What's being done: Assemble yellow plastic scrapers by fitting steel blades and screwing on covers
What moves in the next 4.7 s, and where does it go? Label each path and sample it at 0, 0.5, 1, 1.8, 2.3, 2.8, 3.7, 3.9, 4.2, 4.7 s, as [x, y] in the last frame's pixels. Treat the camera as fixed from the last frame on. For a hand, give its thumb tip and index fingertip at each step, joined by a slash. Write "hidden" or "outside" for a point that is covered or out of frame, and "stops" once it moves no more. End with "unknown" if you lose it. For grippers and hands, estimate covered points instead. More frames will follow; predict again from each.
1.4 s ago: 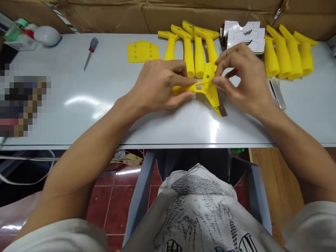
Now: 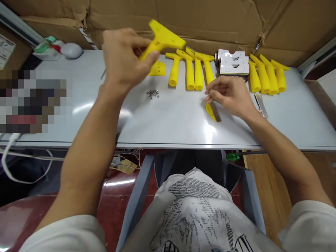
yellow plastic scraper body: [156, 45] [133, 56] [135, 56] [234, 66] [285, 71] [287, 72] [262, 68] [265, 66] stops
yellow plastic cover plate: [211, 111] [211, 111] [211, 111] [211, 111] [211, 111] [211, 111] [211, 111] [211, 111] [208, 107] [213, 103]
left hand: [178, 69]/[175, 51] [147, 56]/[139, 53] [141, 49]/[131, 51] [189, 71]/[189, 72] [193, 82]/[192, 82] [194, 83]/[192, 83] [197, 83]/[193, 86] [192, 86]/[194, 88] [193, 92]/[197, 94] [202, 107]/[206, 105]
right hand: [203, 94]/[208, 92] [153, 90]/[154, 92] [194, 66]/[204, 73] unknown

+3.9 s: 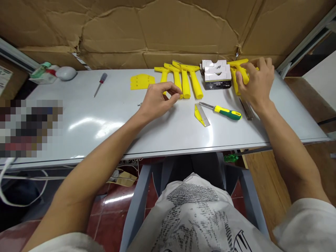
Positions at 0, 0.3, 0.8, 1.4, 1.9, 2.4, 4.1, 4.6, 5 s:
yellow plastic cover plate: [199, 115] [196, 112] [200, 109] [209, 97] [200, 102] [189, 110] [133, 85] stops
steel scraper blade: [204, 115] [205, 114] [208, 114] [207, 111] [206, 108] [197, 114] [225, 81] [247, 109] [247, 110]
left hand: [179, 95]/[182, 97] [180, 101]/[184, 102] [191, 113]/[195, 111] [190, 119]/[191, 128] [151, 109]/[153, 113] [192, 107]/[187, 89] [141, 86]/[135, 84] [141, 88]/[132, 83] [142, 91]/[133, 82]
right hand: [233, 76]/[236, 77] [194, 115]/[194, 107] [202, 106]/[198, 104] [210, 92]/[211, 93] [199, 99]/[196, 96] [188, 111]/[190, 90] [220, 86]/[225, 67] [247, 105]/[250, 101] [245, 108]/[244, 104]

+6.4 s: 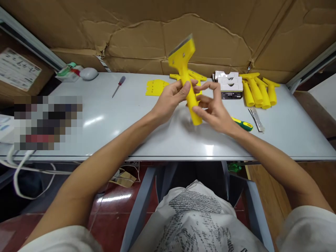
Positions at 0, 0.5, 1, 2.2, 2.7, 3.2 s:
green and yellow screwdriver: [236, 122] [235, 121] [247, 116] [227, 107] [231, 105] [225, 100]
yellow plastic scraper body: [187, 83] [192, 99] [196, 126] [195, 125] [196, 122] [196, 123]
steel scraper blade: [180, 45] [211, 84] [215, 134] [215, 134] [217, 127] [216, 128]
left hand: [191, 81]/[197, 90] [194, 106]/[191, 109] [196, 126]/[201, 124] [193, 125]/[202, 122] [197, 124]/[198, 121] [198, 125]/[199, 122]
right hand: [190, 108]/[194, 93] [239, 126]/[239, 121] [256, 108]/[263, 111] [223, 112]/[226, 106] [227, 106]/[241, 99] [251, 62]/[239, 83]

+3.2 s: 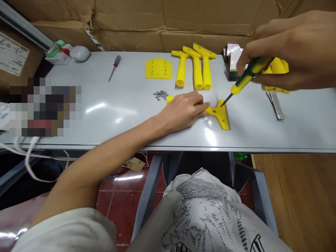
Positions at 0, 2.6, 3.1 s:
green and yellow screwdriver: [244, 79] [266, 96] [262, 102]
right hand: [293, 14]/[265, 53] [264, 90]/[265, 88] [262, 91]/[262, 99]

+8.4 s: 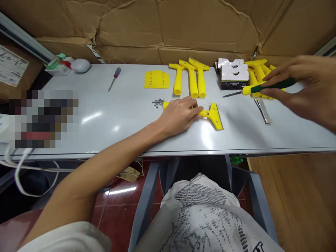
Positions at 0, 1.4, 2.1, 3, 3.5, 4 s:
green and yellow screwdriver: [257, 88] [239, 103] [248, 99] [241, 103] [236, 98] [236, 101]
steel scraper blade: [220, 117] [224, 112] [218, 115] stops
left hand: [199, 114]/[200, 112] [200, 109]/[200, 105] [198, 113]/[198, 114] [199, 113]/[199, 114] stops
right hand: [258, 91]/[260, 85] [218, 117]/[223, 115] [245, 104]/[245, 98] [238, 103]/[235, 99] [240, 105]/[228, 95] [232, 103]/[236, 89]

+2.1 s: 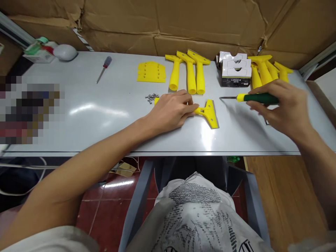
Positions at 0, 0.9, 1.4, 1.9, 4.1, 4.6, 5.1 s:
green and yellow screwdriver: [250, 98] [242, 102] [236, 97] [237, 99] [267, 84] [249, 93] [237, 92]
yellow plastic scraper body: [194, 111] [193, 109] [193, 109] [194, 109] [194, 107] [192, 103] [188, 110]
left hand: [194, 111]/[195, 112] [196, 111]/[196, 111] [197, 112]/[195, 110] [198, 112]/[197, 110] [193, 107]/[195, 105] [188, 106]/[190, 102] [185, 113]/[188, 110]
right hand: [246, 104]/[246, 97] [238, 102]/[235, 98] [241, 104]/[228, 93] [232, 101]/[237, 86] [261, 91]/[279, 80] [253, 97]/[258, 90] [243, 92]/[245, 86]

